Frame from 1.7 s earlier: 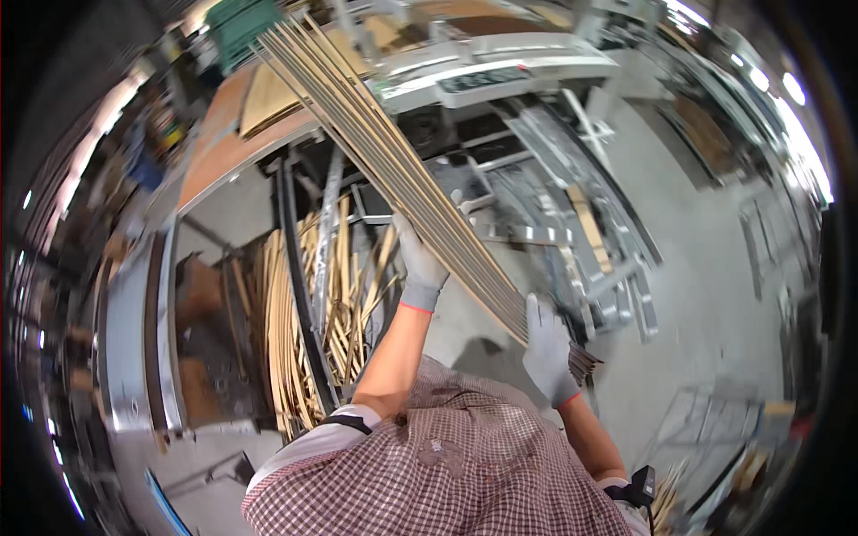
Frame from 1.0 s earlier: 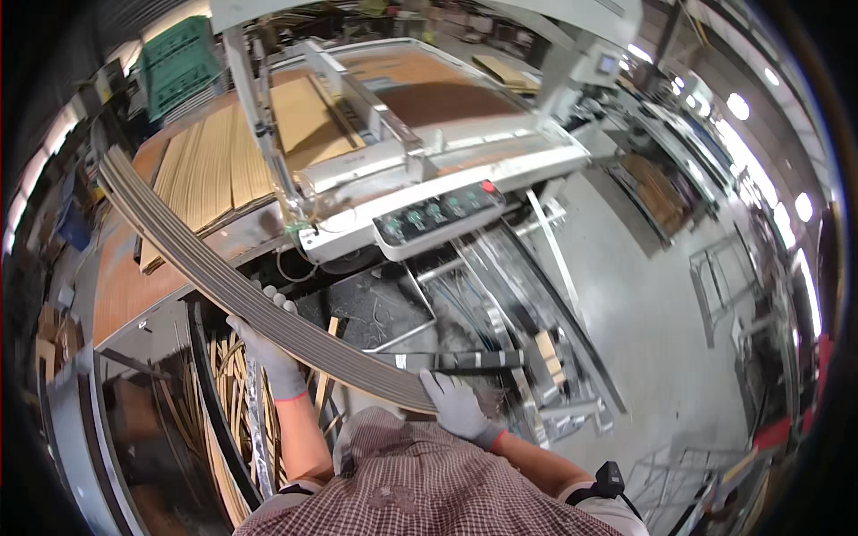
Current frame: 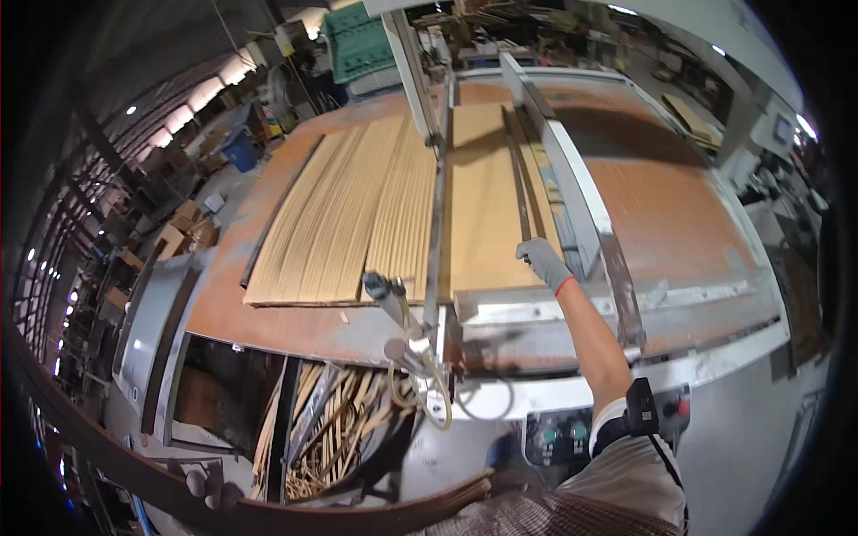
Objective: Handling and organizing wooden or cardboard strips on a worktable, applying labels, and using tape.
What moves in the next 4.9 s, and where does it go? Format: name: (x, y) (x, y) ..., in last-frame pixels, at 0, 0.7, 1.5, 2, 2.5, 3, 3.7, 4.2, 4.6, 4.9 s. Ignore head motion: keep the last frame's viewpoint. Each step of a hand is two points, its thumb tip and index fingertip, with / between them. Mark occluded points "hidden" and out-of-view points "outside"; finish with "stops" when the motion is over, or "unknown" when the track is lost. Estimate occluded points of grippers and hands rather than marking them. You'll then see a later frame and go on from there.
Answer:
bundle of long tan strips: (201, 505) (261, 463) (740, 364) (710, 351) (793, 375) hidden hidden hidden hidden hidden
thin dark bar: (521, 181) (547, 342) (714, 407) (690, 329) (757, 326) hidden hidden hidden hidden hidden
left hand: (172, 494)/(174, 453) (189, 448)/(220, 372) (712, 371)/(760, 308) (699, 334)/(708, 288) (805, 348)/(804, 325) unknown
right hand: (518, 253)/(521, 256) (562, 440)/(568, 442) (752, 472)/(757, 477) (709, 328)/(710, 327) (732, 381)/(730, 363) unknown

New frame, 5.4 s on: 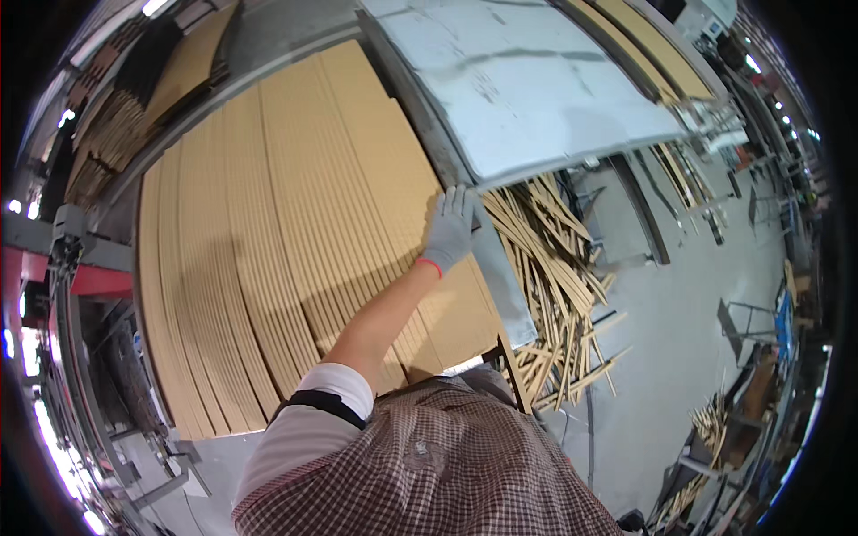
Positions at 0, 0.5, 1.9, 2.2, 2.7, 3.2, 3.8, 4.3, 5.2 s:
bundle of long tan strips: (442, 221) (421, 181) (417, 185) (421, 181) (425, 192) (339, 169) (381, 168) (441, 176) hidden
wide layer of tan strips: (295, 234) (295, 234) (295, 234) (295, 234) (295, 234) (225, 277) (262, 236) (279, 251) (313, 201)
dark square metal bar: (413, 110) (413, 110) (413, 110) (437, 136) (465, 201) (436, 126) (464, 104) (556, 144) (556, 144)
dark square metal bar: (141, 301) (141, 301) (141, 301) (141, 301) (141, 301) (138, 327) (142, 270) (145, 320) (173, 313)
left hand: (479, 229)/(467, 192) (468, 243)/(457, 216) (455, 233)/(442, 209) (455, 230)/(444, 206) (442, 230)/(442, 214) (167, 403)/(165, 408) (165, 361)/(166, 372) (288, 371)/(270, 339) (201, 382)/(192, 367)
right hand: (523, 421)/(524, 408) (469, 258)/(472, 258) (489, 249)/(491, 228) (454, 196)/(463, 176) (507, 273)/(512, 250) (476, 200)/(488, 199) (485, 171)/(499, 174) (437, 213)/(467, 189) (240, 442)/(236, 431)

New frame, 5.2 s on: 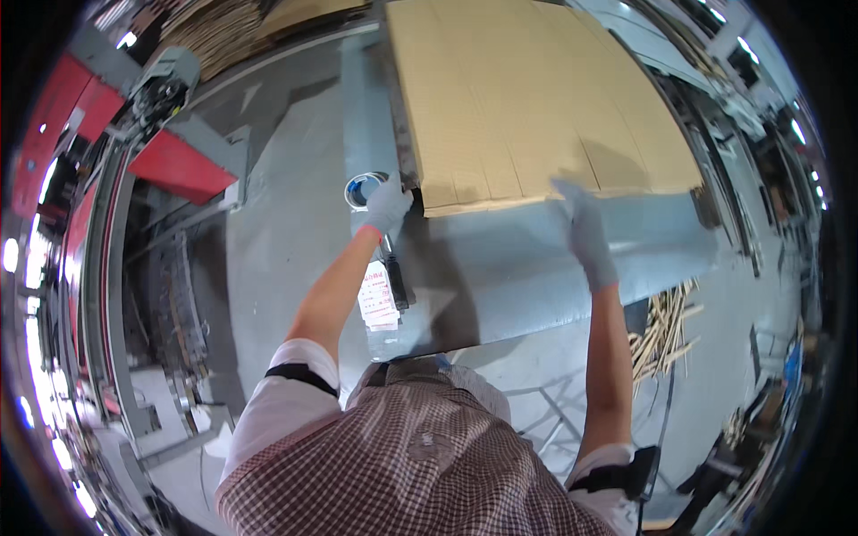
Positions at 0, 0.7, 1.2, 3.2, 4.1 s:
dark square metal bar: (399, 114) (449, 25) stops
long rectangular metal tube: hidden hidden hidden (393, 71) (496, 32)
left hand: (405, 197)/(394, 180) (400, 313)/(403, 305) (272, 176)/(285, 181) (431, 83)/(429, 91) (586, 30)/(590, 41)
right hand: (553, 208)/(560, 188) (339, 341)/(339, 326) (432, 143)/(428, 140) (362, 50)/(366, 55) (338, 67)/(339, 78)

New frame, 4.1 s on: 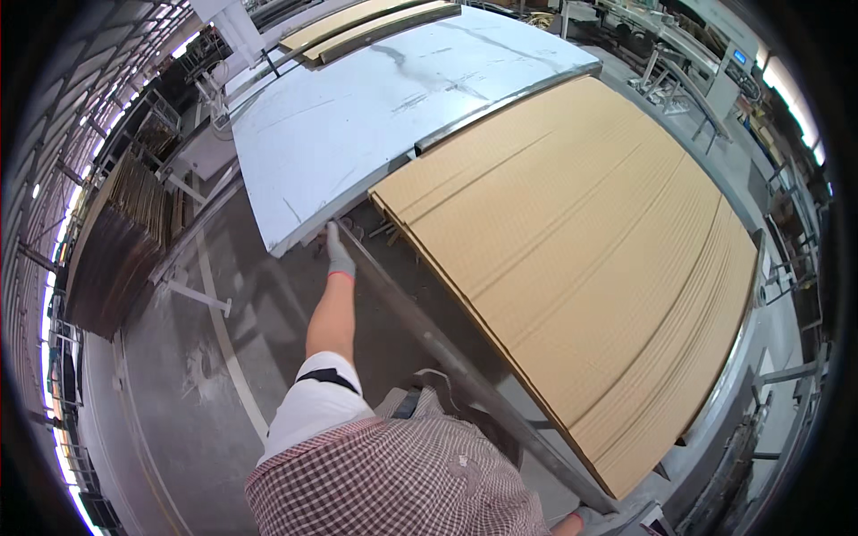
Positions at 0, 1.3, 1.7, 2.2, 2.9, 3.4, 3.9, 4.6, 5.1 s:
wide layer of tan strips: (590, 248) (656, 223) (654, 232) (652, 228) (656, 218) (658, 218) (640, 213) (598, 237) (604, 258)
long rectangular metal tube: (463, 368) (590, 298) (596, 306) (591, 293) (607, 278) (617, 281) (585, 256) (512, 298) (406, 409)
left hand: (339, 220)/(353, 216) (415, 128)/(427, 134) (407, 124)/(412, 131) (417, 125)/(423, 129) (430, 113)/(432, 117) (432, 113)/(432, 114) (459, 136)/(463, 139) (383, 165)/(387, 168) (327, 296)/(351, 293)
right hand: (623, 504)/(623, 495) (690, 433)/(690, 427) (694, 443)/(689, 439) (701, 436)/(699, 442) (713, 421)/(714, 422) (719, 407)/(718, 409) (717, 422)/(716, 427) (674, 372)/(676, 371) (573, 531)/(573, 527)

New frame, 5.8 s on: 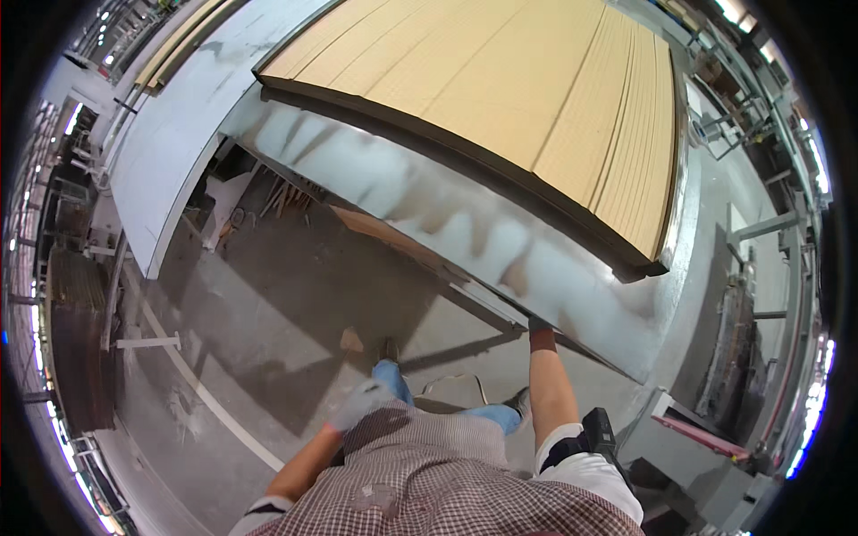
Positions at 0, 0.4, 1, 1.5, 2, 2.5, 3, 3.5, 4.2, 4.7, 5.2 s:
stack of white labels with red print: (677, 67) (677, 67) (677, 67) (653, 115) (677, 138) (662, 79) (651, 85) (661, 88) (667, 115) (659, 91) (651, 84)
white label with red print: hidden hidden hidden hidden hidden hidden hidden (677, 47) (664, 68) (664, 48) (664, 48)
left hand: (385, 389)/(390, 389) (554, 429)/(554, 428) (716, 334)/(710, 326) (728, 173)/(725, 176) (697, 123)/(687, 121) (683, 117)/(683, 120) (680, 48)/(671, 49) (683, 48)/(674, 51) (688, 84)/(680, 87) (689, 58)/(683, 59) (670, 49)/(666, 52)
right hand: (546, 279)/(535, 274) (556, 384)/(549, 379) (692, 314)/(688, 305) (703, 115)/(700, 109) (706, 111)/(694, 103) (700, 52)/(695, 51) (675, 41)/(672, 45) (675, 42)/(675, 45) (660, 63)/(654, 58) (674, 56)/(672, 62) (667, 44)/(662, 49)

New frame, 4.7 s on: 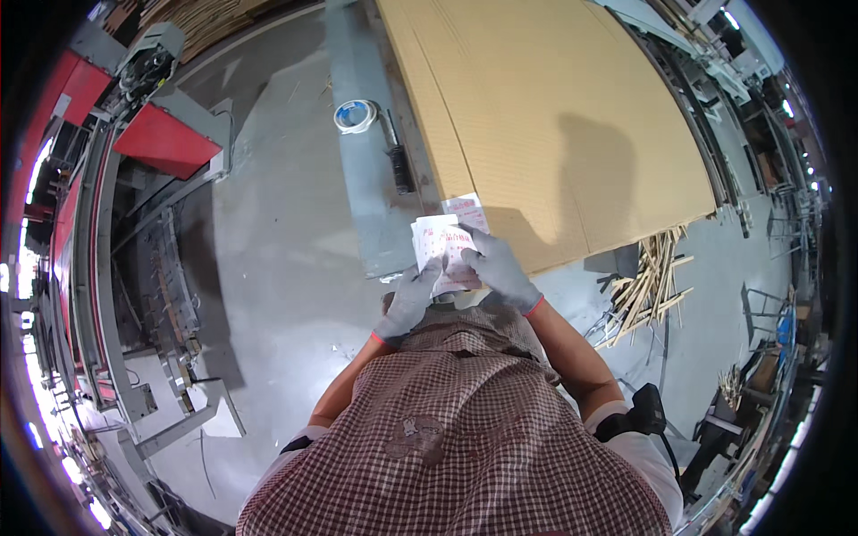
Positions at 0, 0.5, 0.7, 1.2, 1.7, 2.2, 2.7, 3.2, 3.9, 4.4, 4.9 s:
stack of white labels with red print: (440, 249) (489, 235) (493, 231) (512, 223) (562, 213) (586, 219) (608, 204) (629, 192) (670, 197) (721, 197) (696, 198)
white label with red print: hidden (490, 238) (510, 246) (535, 198) stops
white label with red print: hidden hidden hidden (523, 230) (561, 194) stops
white label with red print: hidden hidden hidden hidden hidden (563, 219) (613, 185) stops
white label with red print: hidden hidden hidden hidden hidden hidden (594, 211) (627, 179) stops
white label with red print: hidden hidden hidden hidden hidden hidden hidden (627, 198) (661, 174) stops
white label with red print: hidden hidden hidden hidden hidden hidden hidden hidden (632, 198) (644, 191) (655, 184)
left hand: (443, 261)/(450, 262) (481, 257)/(482, 248) (479, 257)/(480, 252) (489, 248)/(489, 245) (540, 235)/(537, 230) (559, 240)/(553, 235) (582, 231)/(575, 224) (601, 216)/(596, 209) (619, 219)/(617, 219) (680, 212)/(672, 211) (644, 219)/(637, 215)
right hand: (467, 254)/(462, 230) (495, 239)/(492, 215) (520, 239)/(509, 213) (536, 222)/(523, 195) (541, 216)/(538, 195) (566, 224)/(562, 194) (598, 217)/(591, 196) (614, 203)/(606, 183) (645, 193)/(637, 174) (679, 180)/(665, 172) (667, 163)/(666, 165)

